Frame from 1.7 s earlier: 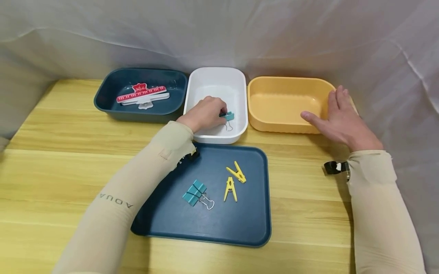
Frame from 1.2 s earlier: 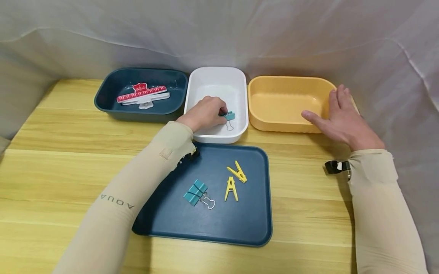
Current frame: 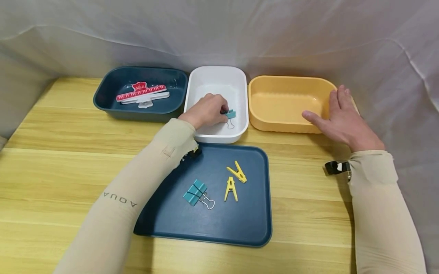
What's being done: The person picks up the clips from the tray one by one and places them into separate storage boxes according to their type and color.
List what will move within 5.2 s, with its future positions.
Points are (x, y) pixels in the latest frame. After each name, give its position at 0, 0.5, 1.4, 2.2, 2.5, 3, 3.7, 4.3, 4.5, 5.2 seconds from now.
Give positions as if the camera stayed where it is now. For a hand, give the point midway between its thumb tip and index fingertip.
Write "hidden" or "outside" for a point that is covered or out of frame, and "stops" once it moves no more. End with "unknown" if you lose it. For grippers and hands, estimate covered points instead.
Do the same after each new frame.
left hand: (230, 116) (229, 115) (229, 116) (228, 116) (228, 114) (229, 116) (227, 120) (227, 128) (225, 130) (217, 141)

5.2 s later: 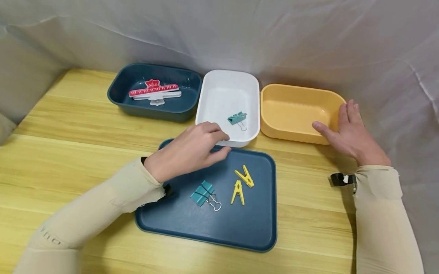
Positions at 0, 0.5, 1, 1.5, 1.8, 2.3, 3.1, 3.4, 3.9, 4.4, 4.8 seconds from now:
left hand: (230, 145) (222, 155) (218, 164) (213, 168) (209, 175) (204, 192) (202, 199) (204, 196) (203, 193) stops

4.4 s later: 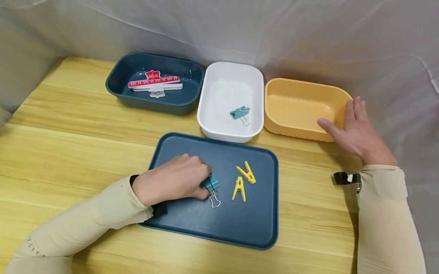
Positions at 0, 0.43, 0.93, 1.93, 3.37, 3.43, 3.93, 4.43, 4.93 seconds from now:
teal binder clip: (210, 184) (209, 185) (210, 185) (210, 184) (211, 175) (211, 175) (211, 174) (212, 169) (214, 162)
left hand: (206, 188) (205, 188) (205, 188) (206, 187) (211, 176) (211, 176) (212, 174) (213, 169) (214, 162)

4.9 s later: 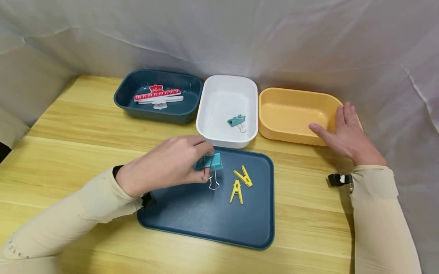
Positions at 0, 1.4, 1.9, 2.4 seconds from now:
teal binder clip: (211, 164) (213, 142) (216, 132) (219, 126)
left hand: (211, 164) (213, 143) (215, 134) (218, 127)

